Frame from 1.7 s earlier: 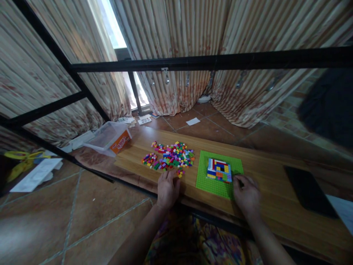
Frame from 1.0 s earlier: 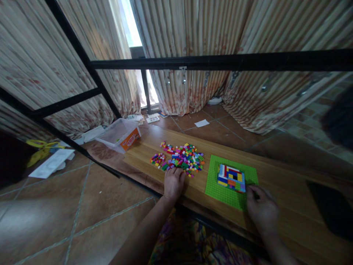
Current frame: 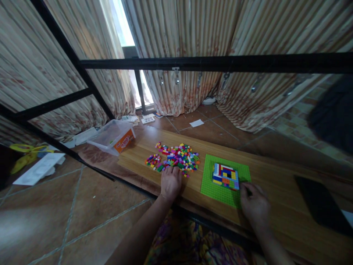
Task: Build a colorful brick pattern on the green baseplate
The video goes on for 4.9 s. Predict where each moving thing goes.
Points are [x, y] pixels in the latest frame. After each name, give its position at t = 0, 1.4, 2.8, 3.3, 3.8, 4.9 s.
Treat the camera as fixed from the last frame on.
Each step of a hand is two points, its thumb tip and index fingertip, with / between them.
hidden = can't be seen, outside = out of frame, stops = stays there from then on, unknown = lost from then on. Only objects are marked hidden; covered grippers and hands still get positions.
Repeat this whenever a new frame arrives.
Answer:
left hand: [180, 172]/[180, 171] [223, 185]/[228, 184] [227, 183]/[227, 184] [225, 182]/[227, 184] [199, 167]/[201, 167] [213, 179]/[216, 178]

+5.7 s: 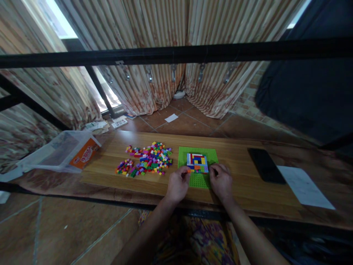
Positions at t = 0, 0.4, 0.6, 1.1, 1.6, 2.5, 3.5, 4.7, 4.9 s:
left hand: [187, 174]/[191, 171] [164, 174]/[166, 170] [165, 167]/[165, 163] [166, 163]/[167, 162] [195, 172]/[196, 171] [200, 171]/[197, 172] [165, 176]/[168, 173] [141, 170]/[142, 165] [135, 168]/[137, 164]

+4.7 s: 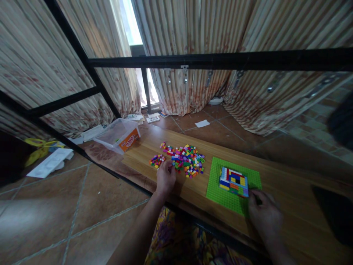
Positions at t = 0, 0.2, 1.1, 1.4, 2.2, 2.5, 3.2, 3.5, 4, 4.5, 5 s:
lavender brick: hidden hidden [198, 170] [223, 176] [225, 179] [225, 179] [224, 179] [224, 179] hidden hidden hidden
left hand: [172, 168]/[173, 163] [167, 164]/[169, 160] [202, 171]/[203, 173] [224, 177]/[229, 180] [228, 178]/[229, 180] [227, 176]/[228, 180] [228, 182]/[228, 181] [228, 182]/[229, 179] [224, 181]/[228, 179] [225, 187]/[227, 182] [228, 188]/[227, 187]

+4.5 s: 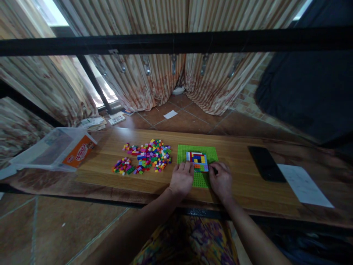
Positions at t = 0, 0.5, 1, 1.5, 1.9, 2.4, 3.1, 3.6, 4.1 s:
long dark green brick: hidden hidden hidden hidden hidden [161, 174] [190, 168] stops
left hand: [190, 171]/[192, 166] [192, 171]/[192, 170] [149, 184]/[153, 178] [125, 178]/[127, 173] [128, 175]/[129, 171] [156, 176]/[159, 173] [188, 171]/[191, 170] [191, 171]/[191, 166] [189, 165]/[185, 159]

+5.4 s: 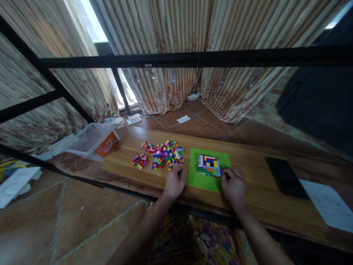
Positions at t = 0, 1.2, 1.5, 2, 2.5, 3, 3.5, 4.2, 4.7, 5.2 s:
small purple brick: hidden hidden [186, 167] [167, 169] stops
left hand: [184, 171]/[186, 166] [173, 164]/[175, 163] [186, 168]/[188, 168] [168, 172]/[171, 172] [154, 163]/[156, 161] [156, 160]/[158, 158] [197, 166]/[201, 163] [199, 167]/[205, 164] [201, 165]/[204, 164] [204, 166]/[205, 165]

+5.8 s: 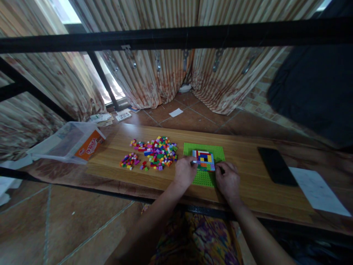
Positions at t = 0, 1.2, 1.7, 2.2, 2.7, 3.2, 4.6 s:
left hand: [195, 164]/[198, 161] [193, 162]/[191, 159] [195, 162]/[191, 159] [193, 162]/[192, 161] [153, 166]/[154, 165] [126, 164]/[121, 159] [144, 144]/[146, 142]
right hand: [217, 166]/[215, 168] [217, 166]/[215, 168] [217, 166]/[215, 167] [217, 167]/[214, 168] [222, 155]/[217, 156] [189, 153]/[192, 150] [151, 143]/[154, 140]

